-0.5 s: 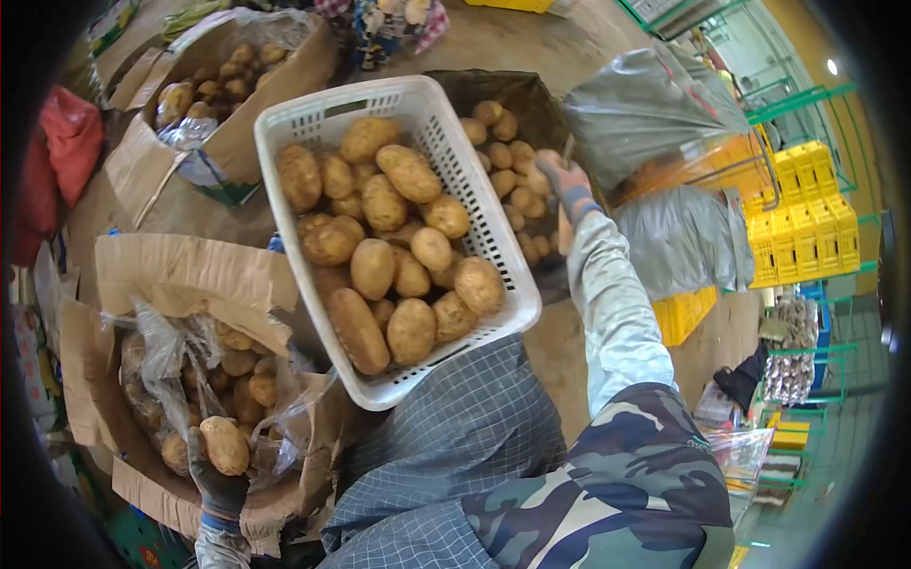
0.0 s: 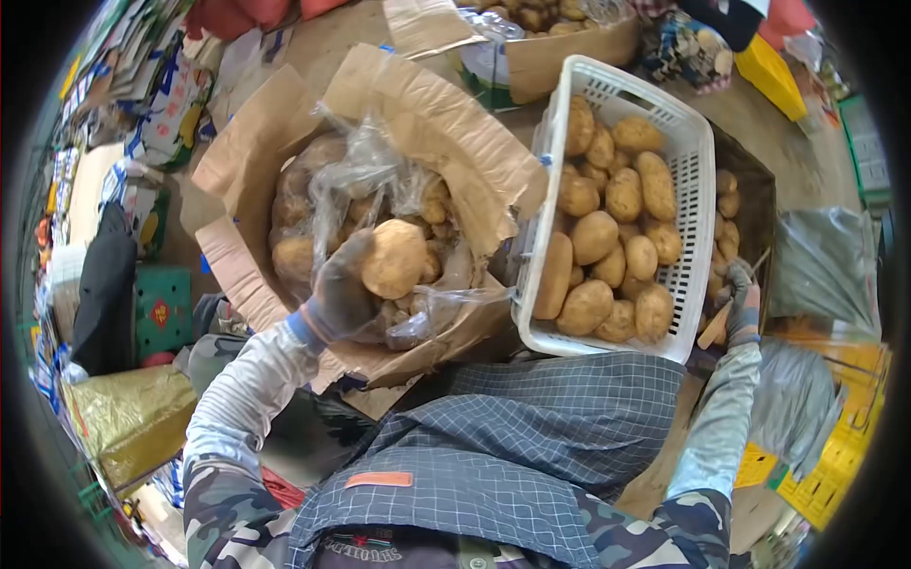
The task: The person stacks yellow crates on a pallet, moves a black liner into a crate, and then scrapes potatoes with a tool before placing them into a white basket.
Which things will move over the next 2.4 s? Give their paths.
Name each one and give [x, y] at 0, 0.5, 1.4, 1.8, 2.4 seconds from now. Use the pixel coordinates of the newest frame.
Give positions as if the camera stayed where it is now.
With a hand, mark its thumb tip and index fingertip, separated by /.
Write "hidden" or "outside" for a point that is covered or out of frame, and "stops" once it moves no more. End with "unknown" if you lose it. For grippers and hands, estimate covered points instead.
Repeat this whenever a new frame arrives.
large yellow-brown potato: [394, 257] [333, 264] [313, 248] [328, 245] [331, 253]
wooden-handled scraping knife: [727, 307] [392, 263] [381, 254] [396, 249] [403, 242]
left hand: [360, 229]/[404, 234] [300, 240]/[353, 244] [285, 236]/[326, 233] [299, 230]/[338, 227] [298, 228]/[345, 228]
right hand: [728, 269]/[724, 261] [403, 291]/[393, 239] [395, 274]/[379, 228] [398, 265]/[389, 223] [407, 266]/[402, 225]

